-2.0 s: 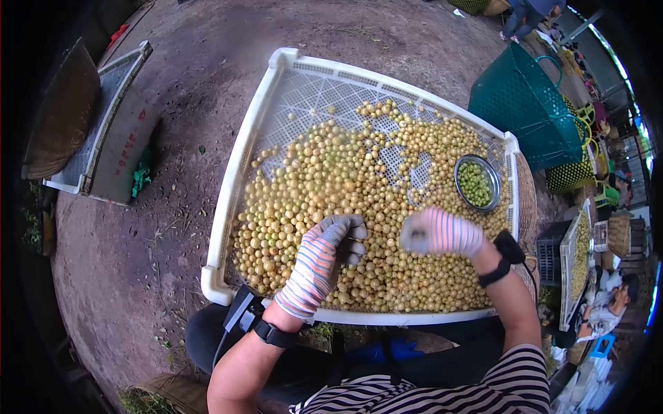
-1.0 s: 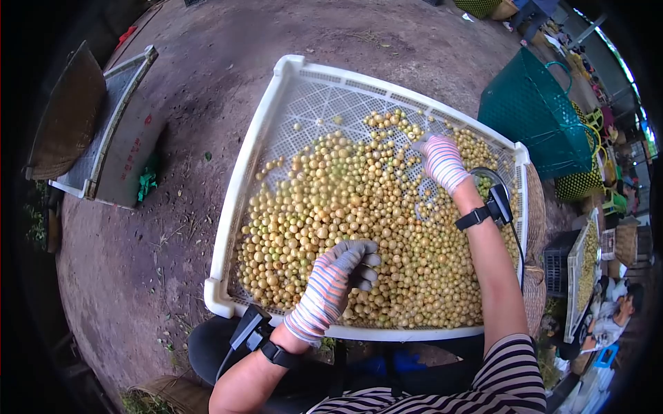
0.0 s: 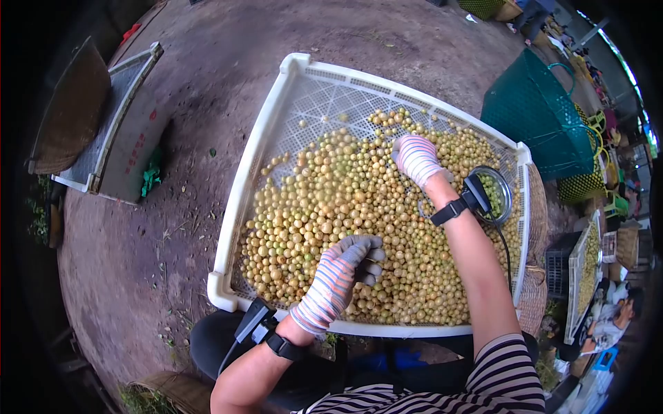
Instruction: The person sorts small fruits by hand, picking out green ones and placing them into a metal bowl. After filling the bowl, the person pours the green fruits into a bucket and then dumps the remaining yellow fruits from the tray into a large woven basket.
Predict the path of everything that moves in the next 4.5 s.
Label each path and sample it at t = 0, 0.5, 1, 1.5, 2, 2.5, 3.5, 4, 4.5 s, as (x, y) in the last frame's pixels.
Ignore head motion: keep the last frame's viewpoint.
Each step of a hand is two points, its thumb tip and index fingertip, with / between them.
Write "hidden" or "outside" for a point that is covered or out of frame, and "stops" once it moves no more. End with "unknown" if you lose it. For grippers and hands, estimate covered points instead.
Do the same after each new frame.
left hand: (365, 240)/(378, 242) (339, 226)/(353, 225) (357, 233)/(370, 236) (361, 238)/(374, 239) (360, 231)/(369, 230) (369, 232)/(371, 238) (380, 242)/(379, 237) (381, 242)/(382, 240) (369, 238)/(379, 241)
right hand: (397, 154)/(400, 153) (388, 294)/(379, 291) (442, 136)/(443, 131) (426, 145)/(427, 144) (402, 171)/(401, 175) (396, 225)/(394, 234) (446, 167)/(449, 163) (439, 159)/(440, 155) (425, 164)/(427, 164)

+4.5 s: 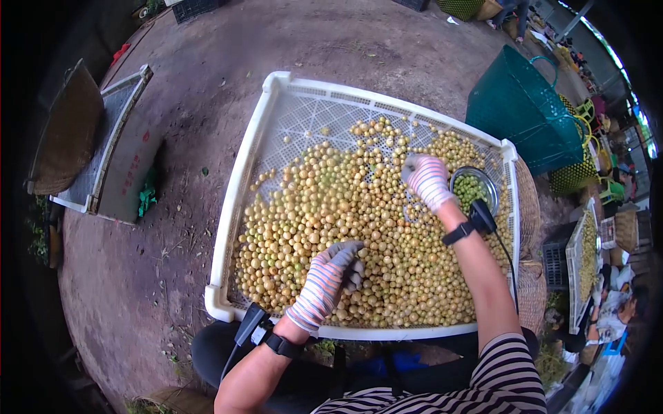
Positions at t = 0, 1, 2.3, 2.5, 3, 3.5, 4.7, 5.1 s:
metal bowl of green fruits: (473, 193) (473, 193) (473, 193) (473, 193) (473, 193) (473, 193) (375, 213) (378, 213)
left hand: (351, 245)/(362, 246) (352, 247)/(365, 252) (374, 263)/(374, 252) (373, 263)/(368, 244) (385, 278)/(383, 276) (362, 261)/(358, 247) (379, 264)/(387, 242) (384, 258)/(390, 242)
right hand: (406, 170)/(408, 169) (380, 152)/(381, 148) (379, 252)/(378, 252) (370, 255)/(371, 256) (378, 257)/(379, 262) (399, 298)/(415, 298) (414, 231)/(416, 242) (448, 202)/(450, 200)

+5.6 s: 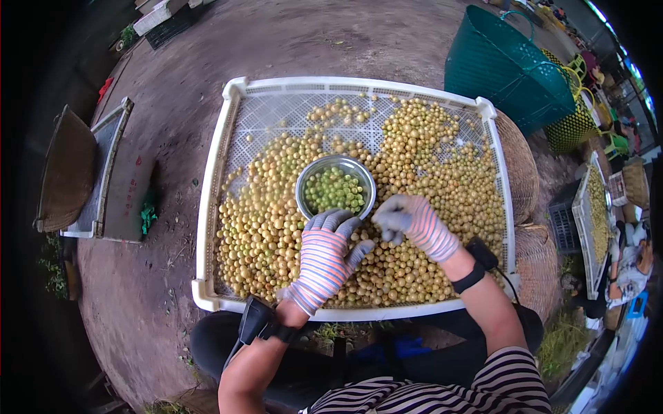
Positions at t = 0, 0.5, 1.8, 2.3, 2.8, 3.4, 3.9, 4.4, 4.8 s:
left hand: (363, 244)/(358, 221) (370, 255)/(365, 242) (333, 220)/(329, 202) (365, 240)/(356, 215) (389, 253)/(379, 223) (341, 274)/(342, 263) (309, 273)/(306, 268) (350, 290)/(359, 259) (373, 276)/(378, 260)
right hand: (378, 217)/(377, 220) (368, 238)/(367, 242) (399, 154)/(395, 143) (399, 177)/(396, 187) (394, 230)/(389, 238) (371, 333)/(367, 324) (322, 306)/(321, 300) (347, 264)/(349, 263) (442, 195)/(439, 187)

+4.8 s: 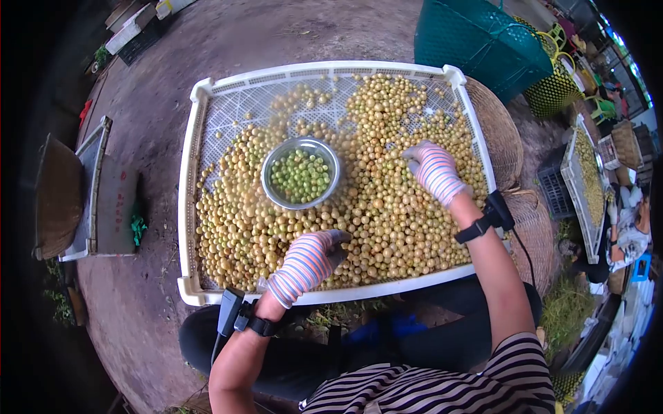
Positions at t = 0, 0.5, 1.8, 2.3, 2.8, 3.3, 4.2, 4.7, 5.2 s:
left hand: (343, 253)/(347, 236) (353, 231)/(355, 228) (357, 249)/(361, 241) (354, 248)/(357, 241) (353, 248)/(356, 242) (351, 239)/(355, 235) (382, 215)/(381, 210) (371, 199)/(373, 193) (382, 191)/(363, 166)
right hand: (410, 163)/(406, 156) (372, 165)/(373, 166) (371, 117)/(362, 100) (350, 102)/(347, 101) (371, 139)/(366, 139) (390, 143)/(394, 145) (399, 154)/(401, 155) (382, 144)/(385, 145) (381, 164)/(387, 170)

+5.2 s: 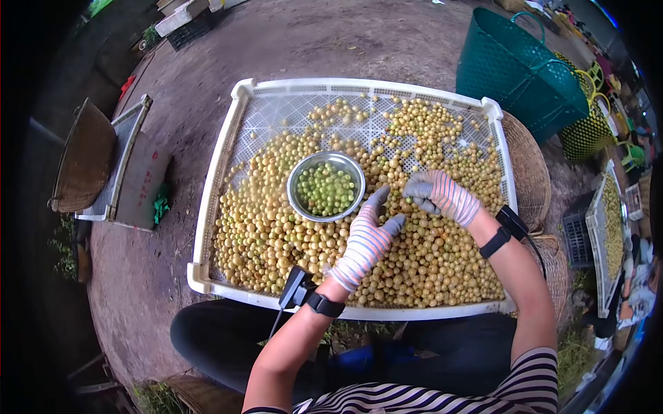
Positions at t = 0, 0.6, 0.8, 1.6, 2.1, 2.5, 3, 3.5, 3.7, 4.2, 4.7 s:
left hand: (402, 217)/(387, 189) (378, 208)/(376, 199) (335, 188)/(337, 160) (379, 176)/(380, 161) (408, 200)/(413, 176) (412, 224)/(414, 204) stops
right hand: (406, 190)/(411, 197) (403, 259)/(405, 258) (392, 338)/(372, 331) (449, 165)/(443, 162) (443, 161)/(440, 160) (415, 163)/(415, 166) (432, 159)/(435, 157) (426, 156)/(425, 153) (427, 154)/(428, 153) (437, 161)/(438, 162) (450, 175)/(449, 170)

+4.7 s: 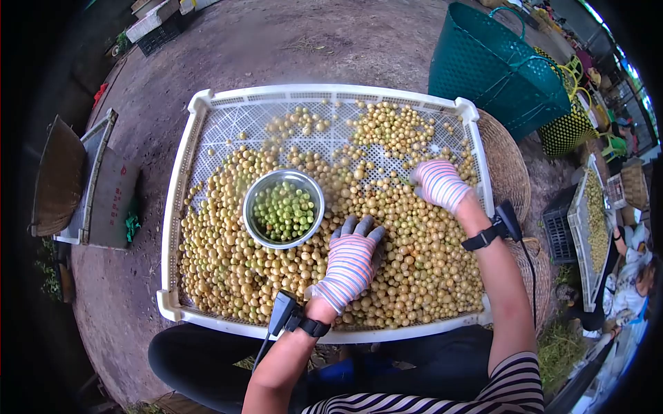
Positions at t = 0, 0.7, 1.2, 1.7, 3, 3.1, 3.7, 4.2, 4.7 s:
left hand: (376, 250)/(383, 227) (371, 219)/(382, 216) (365, 252)/(360, 235) (380, 239)/(381, 225) (383, 252)/(383, 239) (377, 247)/(379, 241) (373, 245)/(372, 229) (378, 248)/(378, 235) (369, 248)/(370, 236)
right hand: (419, 187)/(419, 182) (391, 213)/(390, 218) (359, 360)/(363, 351) (423, 169)/(422, 160) (376, 232)/(380, 231) (374, 237)/(377, 237) (371, 153)/(359, 125) (361, 128)/(361, 127) (354, 127)/(357, 125)

